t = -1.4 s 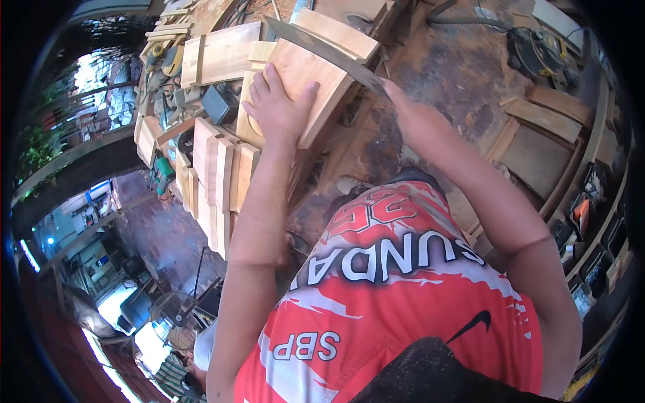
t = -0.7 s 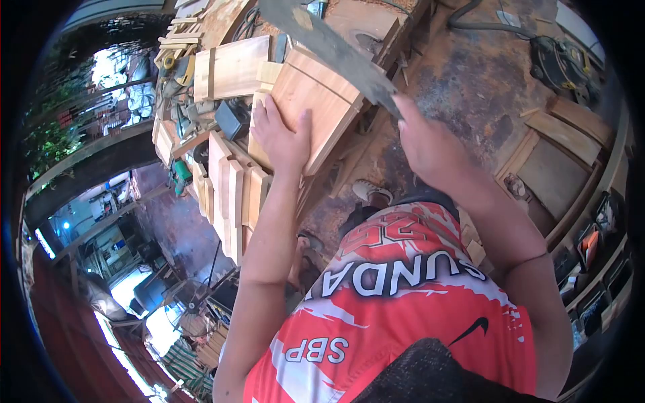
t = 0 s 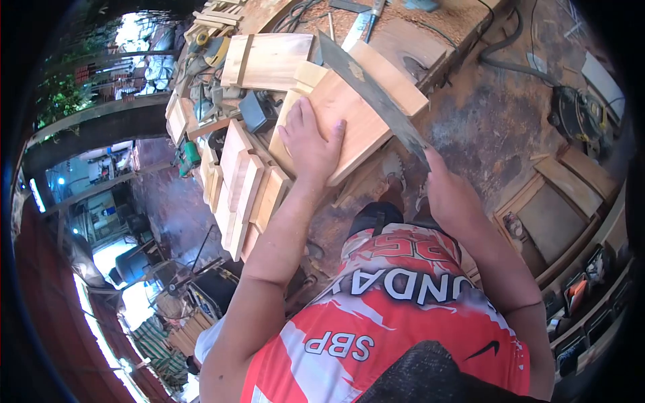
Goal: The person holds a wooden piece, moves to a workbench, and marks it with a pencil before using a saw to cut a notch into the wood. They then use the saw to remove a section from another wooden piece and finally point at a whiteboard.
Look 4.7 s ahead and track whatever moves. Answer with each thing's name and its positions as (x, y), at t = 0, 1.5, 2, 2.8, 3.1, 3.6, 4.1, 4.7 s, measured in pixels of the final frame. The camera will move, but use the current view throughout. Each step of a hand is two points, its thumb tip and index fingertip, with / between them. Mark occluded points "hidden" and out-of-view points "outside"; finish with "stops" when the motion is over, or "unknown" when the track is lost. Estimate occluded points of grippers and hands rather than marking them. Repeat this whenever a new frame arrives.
hand saw with wide dark blade: (368, 89) (416, 95) (388, 93) (382, 111) (381, 114) (383, 116) (382, 108) (373, 95)
grooved light wooden board: (355, 111) (332, 113) (346, 116) (366, 121) (363, 118) (365, 121) (367, 122) (361, 115)
left hand: (339, 121)/(302, 97) (342, 127)/(312, 101) (343, 126)/(311, 97) (371, 138)/(327, 90) (371, 137)/(328, 90) (372, 137)/(328, 90) (373, 138)/(328, 90) (370, 138)/(322, 89)
right hand: (433, 177)/(429, 141) (429, 191)/(432, 175) (424, 186)/(424, 159) (431, 196)/(430, 166) (430, 190)/(430, 178) (430, 200)/(433, 190) (431, 199)/(433, 190) (424, 190)/(428, 174)

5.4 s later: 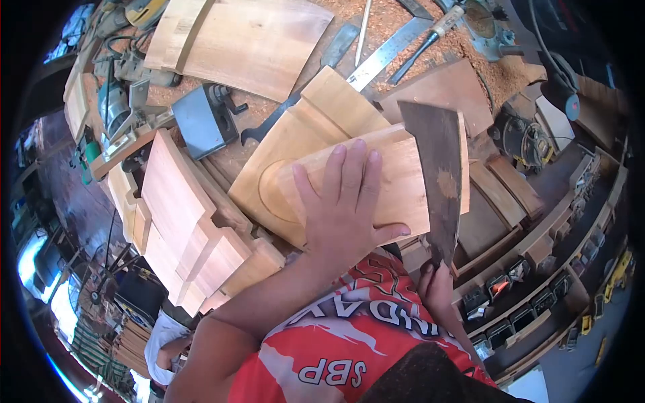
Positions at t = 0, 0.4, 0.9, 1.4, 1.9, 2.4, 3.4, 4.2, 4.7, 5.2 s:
hand saw with wide dark blade: (439, 171) (440, 173) (411, 157) (422, 194) (438, 205) (519, 190) (579, 198) (605, 223) (606, 174) (597, 167)
grooved light wooden board: (378, 181) (380, 182) (403, 180) (397, 187) (397, 193) (395, 210) (384, 249) (379, 241) (389, 282) (188, 169)
grooved light wooden board: hidden hidden hidden hidden hidden hidden (392, 256) (361, 259) (404, 180) (406, 150)
left hand: (408, 229)/(368, 153) (404, 229)/(373, 154) (407, 223)/(380, 153) (395, 211)/(388, 159) (398, 214)/(393, 163) (355, 208)/(316, 163) (333, 293)/(272, 284) (328, 297)/(296, 297) (356, 315)/(331, 324) (88, 207)/(106, 196)
right hand: (425, 265)/(426, 263) (426, 266)/(427, 263) (421, 265)/(432, 243) (428, 275)/(432, 258) (430, 272)/(433, 259) (483, 228)/(479, 218) (475, 237)/(475, 224) (488, 237)/(489, 221) (480, 214)/(476, 198) (480, 185)/(487, 185)

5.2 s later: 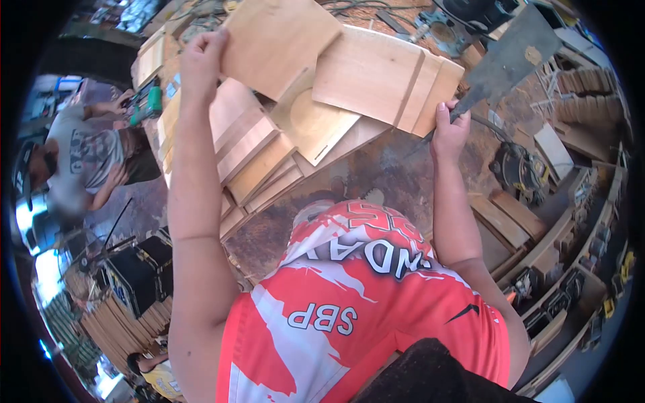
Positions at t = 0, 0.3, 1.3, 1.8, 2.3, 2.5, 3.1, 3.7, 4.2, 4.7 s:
hand saw with wide dark blade: (512, 58) (525, 82) (463, 30) outside (154, 264) (155, 292) (155, 280) (171, 253) (361, 104) (379, 51)
grooved light wooden board: (277, 42) (300, 25) (370, 19) stops
grooved light wooden board: (385, 81) (407, 88) (413, 94) (325, 185) (194, 314) (183, 329) (179, 322) (194, 303) (312, 173) (349, 103)
left hand: (227, 29)/(229, 39) (257, 2)/(266, 11) (373, 29)/(375, 32) (302, 240)/(287, 202) (208, 333)/(195, 313) (194, 342)/(183, 325) (188, 336)/(177, 318) (200, 319)/(189, 299) (298, 188)/(303, 169) (329, 113)/(312, 104)
right hand: (440, 101)/(445, 103) (461, 115)/(469, 117) (468, 117)/(468, 113) (407, 115)/(413, 111) (226, 282)/(232, 280) (207, 304)/(212, 297) (207, 293)/(212, 283) (236, 272)/(242, 261) (400, 187)/(398, 173) (419, 110)/(419, 100)

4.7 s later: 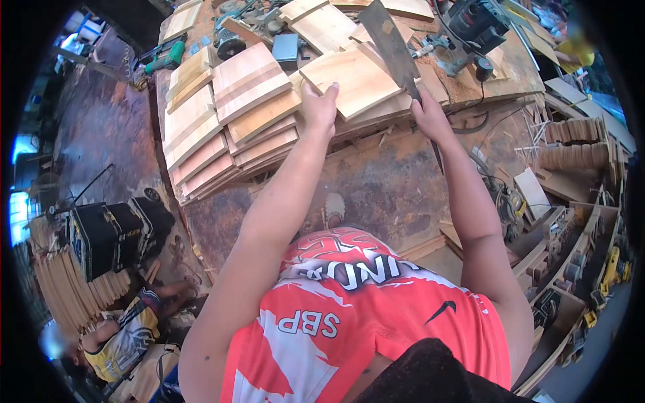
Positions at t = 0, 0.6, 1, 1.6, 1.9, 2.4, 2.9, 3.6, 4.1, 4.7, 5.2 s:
hand saw with wide dark blade: (391, 45) (381, 53) (381, 59) (388, 64) (388, 64) (385, 63) (383, 58) stops
right hand: (415, 97)/(416, 92) (419, 103)/(422, 95) (414, 106)/(418, 103) (417, 114)/(421, 111) (415, 111)/(418, 108) (413, 114)/(417, 107) (411, 107)/(415, 103) (417, 113)/(418, 107) (411, 109)/(414, 105) stops

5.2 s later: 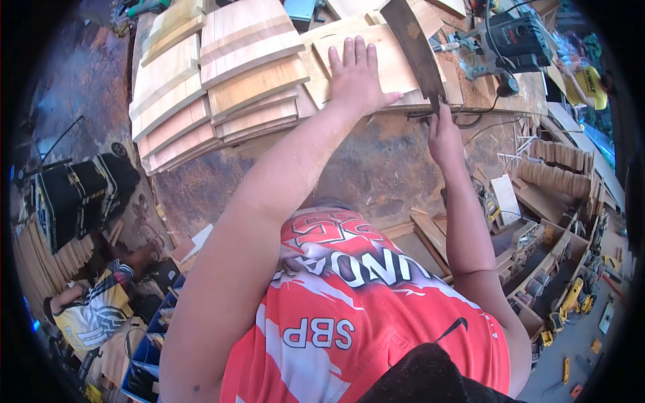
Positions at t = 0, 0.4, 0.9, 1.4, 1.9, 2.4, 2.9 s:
hand saw with wide dark blade: (413, 45) (494, 46) (525, 205) (472, 281) outside hidden hidden
left hand: (399, 89)/(370, 40) (401, 91)/(377, 41) (457, 181)/(474, 155) (453, 286)/(448, 285) (427, 315)/(428, 313) (426, 314)/(424, 312) (412, 259)/(409, 257)
right hand: (434, 110)/(438, 103) (468, 118)/(468, 107) (459, 252)/(466, 246) (364, 341)/(366, 340) outside unknown

